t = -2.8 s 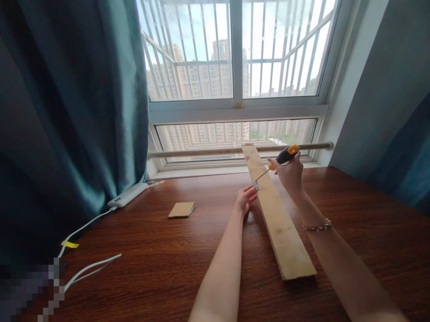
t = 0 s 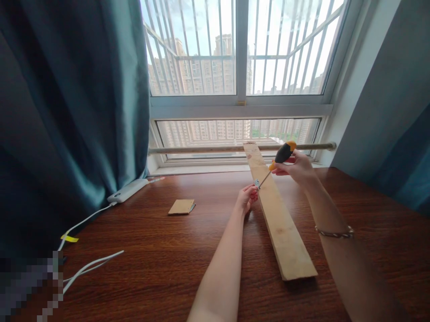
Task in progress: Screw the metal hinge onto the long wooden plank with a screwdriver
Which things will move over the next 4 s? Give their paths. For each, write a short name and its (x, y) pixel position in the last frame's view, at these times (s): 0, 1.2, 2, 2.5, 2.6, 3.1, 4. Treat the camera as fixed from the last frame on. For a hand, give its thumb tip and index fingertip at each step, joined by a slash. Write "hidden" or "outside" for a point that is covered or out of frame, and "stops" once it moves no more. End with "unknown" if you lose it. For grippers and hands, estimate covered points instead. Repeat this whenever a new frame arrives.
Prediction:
left hand: (258, 187)/(258, 186) (259, 187)/(259, 186) (258, 187)/(258, 186) (257, 187)/(260, 195) stops
right hand: (270, 163)/(281, 157) (270, 156)/(287, 150) (266, 158)/(279, 162) (269, 163)/(278, 160) (268, 162)/(277, 160) (268, 161)/(273, 154) (273, 161)/(283, 147)

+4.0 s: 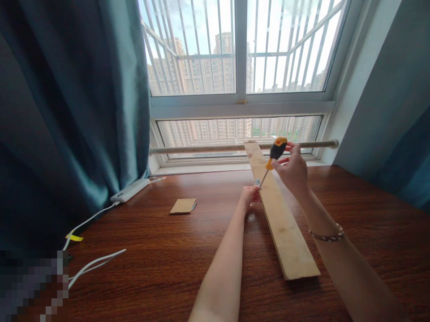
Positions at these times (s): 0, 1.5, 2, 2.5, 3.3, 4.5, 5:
black and yellow screwdriver: (272, 160) (295, 166) (287, 185) (289, 187) (292, 192) stops
right hand: (273, 159)/(283, 146) (293, 170)/(297, 167) (286, 189)/(291, 186) unknown

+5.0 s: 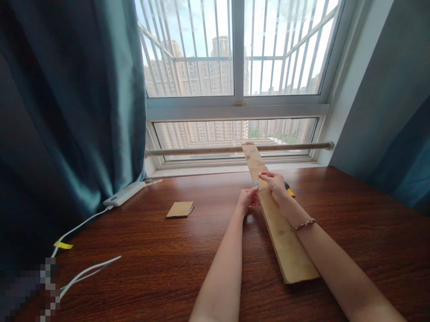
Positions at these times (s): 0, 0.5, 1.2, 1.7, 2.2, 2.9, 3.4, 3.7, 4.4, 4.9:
small metal hinge: (256, 187) (253, 183) (183, 199) (181, 206) (179, 210) hidden hidden hidden hidden hidden
small metal screw: hidden (260, 176) (259, 176) (260, 176) (234, 189) (194, 209) (194, 211) hidden hidden hidden
left hand: (258, 188)/(258, 195) (256, 187)/(251, 189) (186, 200)/(182, 204) (182, 207)/(179, 211) (177, 209)/(173, 209) (177, 205)/(180, 204) (183, 206)/(185, 204) (192, 211)/(190, 202) (192, 209)/(190, 203) (195, 204)/(193, 198)

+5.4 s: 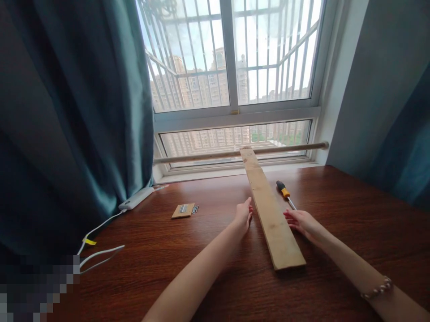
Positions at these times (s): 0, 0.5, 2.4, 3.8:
black and yellow screwdriver: (285, 192) (285, 192) (285, 192) (202, 210)
long wooden plank: (266, 205) (262, 209) hidden (159, 203)
right hand: (283, 212)/(284, 217) (275, 228)/(272, 226) (292, 209)/(299, 211) (281, 219)/(284, 228)

